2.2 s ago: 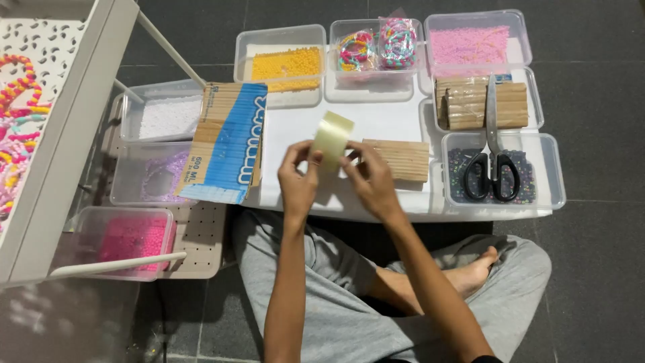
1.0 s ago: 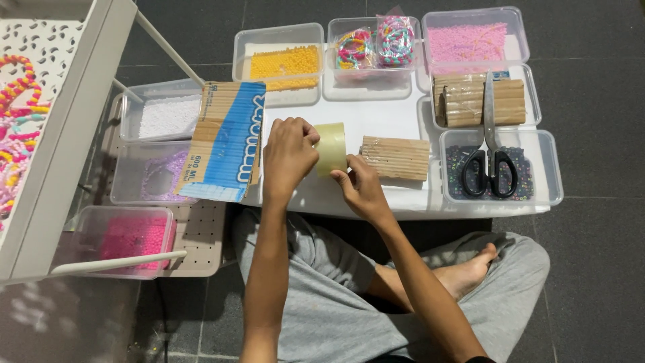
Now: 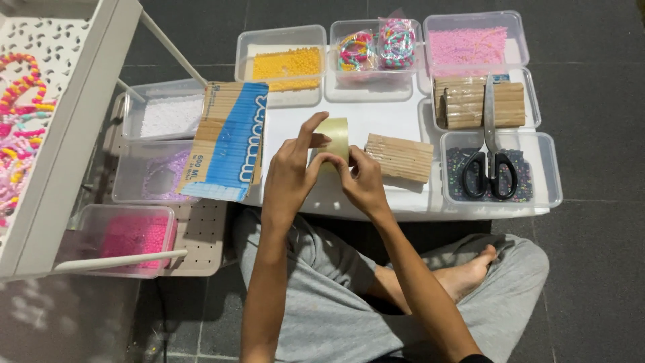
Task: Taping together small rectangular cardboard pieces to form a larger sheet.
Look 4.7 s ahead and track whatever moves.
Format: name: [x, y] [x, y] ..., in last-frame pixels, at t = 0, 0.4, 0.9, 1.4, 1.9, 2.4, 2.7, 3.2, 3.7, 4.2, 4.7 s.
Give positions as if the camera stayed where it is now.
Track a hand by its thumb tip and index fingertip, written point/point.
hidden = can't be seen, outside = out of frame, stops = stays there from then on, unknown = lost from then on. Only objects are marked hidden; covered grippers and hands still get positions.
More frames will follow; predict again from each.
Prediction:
roll of clear packing tape: [334, 141] [333, 141] [334, 138] [334, 139] [335, 135] [332, 144] [333, 145] [327, 145] [325, 149] [327, 150] [317, 146]
black-handled scissors: [490, 150] [490, 150] [490, 150] [490, 150] [490, 150] [493, 153] [492, 149] [497, 149] [408, 163] [383, 144] [429, 113]
left hand: [326, 155]/[324, 114] [327, 149]/[325, 146] [326, 153]/[333, 139] [316, 147]/[325, 154] [332, 144]/[330, 142] [328, 144]/[331, 136] [325, 146]/[330, 135] [325, 139]/[327, 133] [331, 137]/[326, 136] [322, 133]/[325, 135] [321, 135]/[284, 99]
right hand: [329, 157]/[338, 165] [332, 156]/[339, 165] [329, 158]/[337, 164] [331, 157]/[339, 162] [330, 146]/[337, 152] [479, 175]/[492, 166] [473, 184]/[501, 166] [495, 184]/[529, 147] [418, 197]/[421, 152] [405, 161]/[391, 135] [428, 140]/[427, 108]

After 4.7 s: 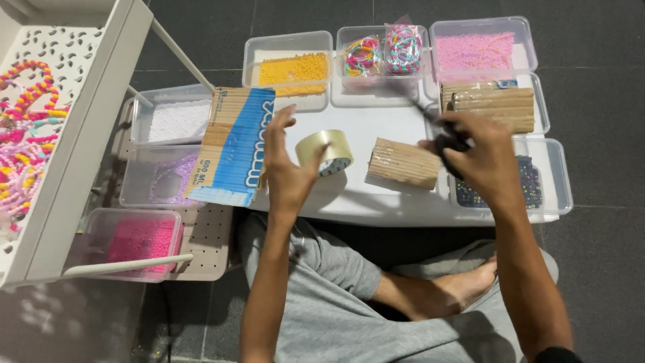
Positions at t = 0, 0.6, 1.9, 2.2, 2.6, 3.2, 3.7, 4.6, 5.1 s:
roll of clear packing tape: [326, 153] [316, 143] [318, 154] stops
black-handled scissors: [435, 121] [490, 157] stops
small taped brown cardboard piece: [404, 164] [404, 164] [396, 170] [395, 171] [389, 170] [391, 172] [387, 170] [396, 172] [397, 173]
left hand: [329, 142]/[293, 107] [320, 150]/[318, 107] [366, 146]/[371, 143] [372, 155]/[375, 153] [369, 158]/[371, 155] [384, 181]/[369, 147] [377, 177]/[358, 151] [371, 174]/[371, 164] [372, 175]/[371, 168]
right hand: [435, 148]/[434, 116] [486, 191]/[511, 163] [393, 169]/[385, 135] [376, 160]/[380, 154] [377, 163]/[377, 162] [379, 158]/[380, 159] [379, 150]/[381, 152] [371, 158]/[379, 159] [368, 165]/[370, 165]

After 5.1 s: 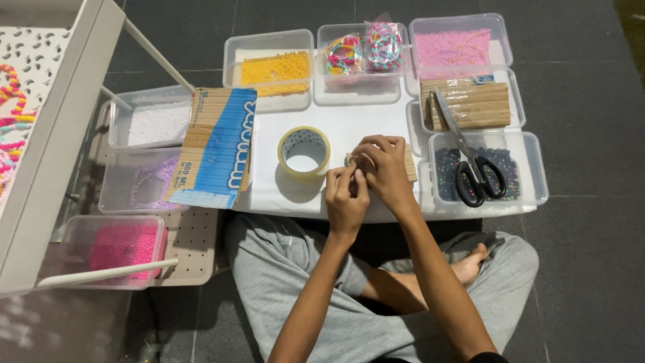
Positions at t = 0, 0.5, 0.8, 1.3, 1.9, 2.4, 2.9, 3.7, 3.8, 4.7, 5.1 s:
roll of clear packing tape: [303, 153] [303, 153] [303, 153] [303, 153] [303, 153] [303, 153] [306, 152] [306, 152] [315, 150] [329, 158] [332, 161]
small taped brown cardboard piece: [382, 167] [382, 167] [380, 166] [379, 162] [380, 163] [369, 169] [376, 153] [383, 152] stops
left hand: [359, 171]/[357, 163] [359, 179]/[356, 160] [365, 179]/[353, 165] [358, 177]/[340, 159] [357, 174]/[356, 166] [344, 173]/[339, 147] [325, 164]/[310, 153] [318, 171]/[299, 160] [309, 167]/[304, 170] [323, 165]/[314, 159] [320, 156]/[313, 156]
right hand: [354, 161]/[356, 161] [371, 177]/[358, 155] [366, 177]/[354, 154] [359, 147]/[351, 132] [347, 135]/[355, 150] [358, 170]/[354, 151] [368, 184]/[351, 163] [320, 185]/[328, 134] [320, 176]/[340, 128] [337, 172]/[335, 168] [343, 169]/[336, 160]

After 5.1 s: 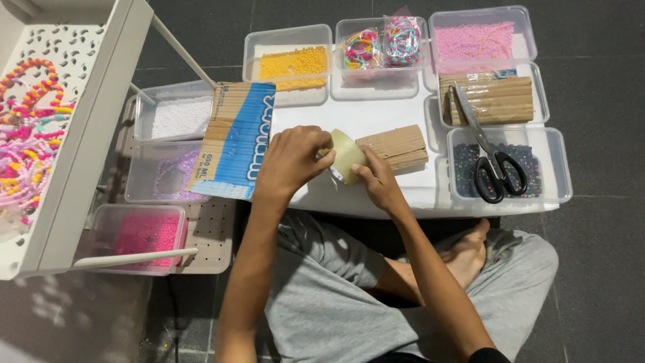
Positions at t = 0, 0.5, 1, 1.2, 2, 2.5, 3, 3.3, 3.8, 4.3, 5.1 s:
roll of clear packing tape: [345, 157] [362, 172] [360, 173] [358, 173] [353, 173] stops
left hand: [333, 152]/[325, 151] [369, 160]/[372, 134] [362, 160]/[355, 148] [360, 160]/[347, 151] [357, 159]/[339, 152] [357, 160]/[341, 152] [353, 159]/[336, 155] [352, 159]/[333, 155] [354, 157]/[336, 150] stops
right hand: [355, 165]/[349, 156] [377, 142]/[379, 134] [372, 141]/[379, 134] [369, 142]/[377, 135] [362, 143]/[374, 136] [361, 145]/[373, 137] [358, 144]/[367, 140] [357, 143]/[366, 141] stops

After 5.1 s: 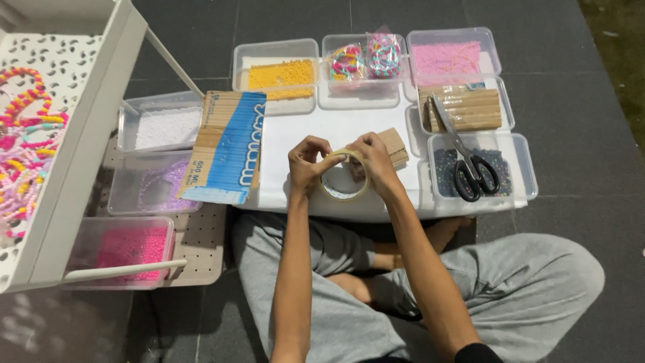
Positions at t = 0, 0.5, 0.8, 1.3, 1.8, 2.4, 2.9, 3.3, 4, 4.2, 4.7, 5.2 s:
roll of clear packing tape: [345, 174] [346, 175] [345, 175] [349, 125] [348, 133] [347, 135] [350, 134] stops
small taped brown cardboard piece: [385, 150] [385, 150] [385, 150] [392, 135] [391, 128] stops
left hand: [346, 159]/[329, 152] [349, 162]/[334, 153] [347, 158]/[331, 154] [346, 138]/[343, 113] [361, 146]/[345, 128] [360, 147]/[342, 132] [363, 146]/[350, 130] [362, 146]/[351, 149] [367, 130]/[367, 135] [369, 129]/[370, 134] [371, 126]/[370, 130] [369, 128]/[369, 137]
right hand: [348, 144]/[354, 145] [351, 144]/[354, 149] [349, 145]/[352, 150] [341, 149]/[364, 123] [341, 158]/[345, 142] [340, 161]/[347, 158] [339, 161]/[345, 152] [338, 163]/[342, 154] [345, 173]/[348, 169] stops

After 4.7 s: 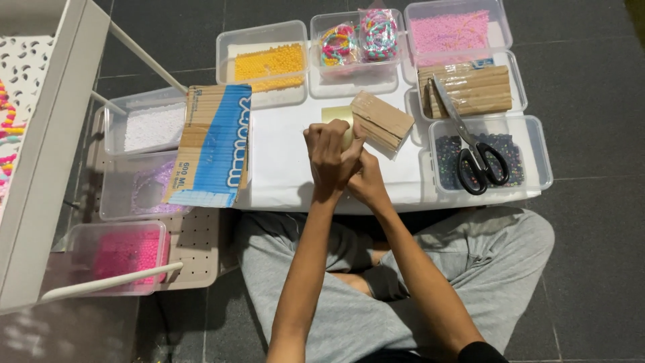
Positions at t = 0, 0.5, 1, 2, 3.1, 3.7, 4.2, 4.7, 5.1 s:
roll of clear packing tape: [338, 126] [337, 128] [337, 132] [341, 139] [345, 149] [340, 131] [340, 131] stops
left hand: [358, 125]/[356, 131] [355, 128]/[356, 138] [353, 134]/[365, 140] [341, 141]/[336, 139] [333, 137]/[348, 122] [353, 153]/[351, 142] [339, 145]/[336, 121] [327, 139]/[333, 137] [330, 139]/[337, 127]
right hand: [336, 172]/[342, 171] [337, 175]/[342, 171] [336, 178]/[340, 171] [334, 166]/[332, 153] [341, 167]/[334, 162] [337, 170]/[333, 153] [338, 158]/[336, 147] [333, 161]/[335, 144] [341, 157]/[337, 146]

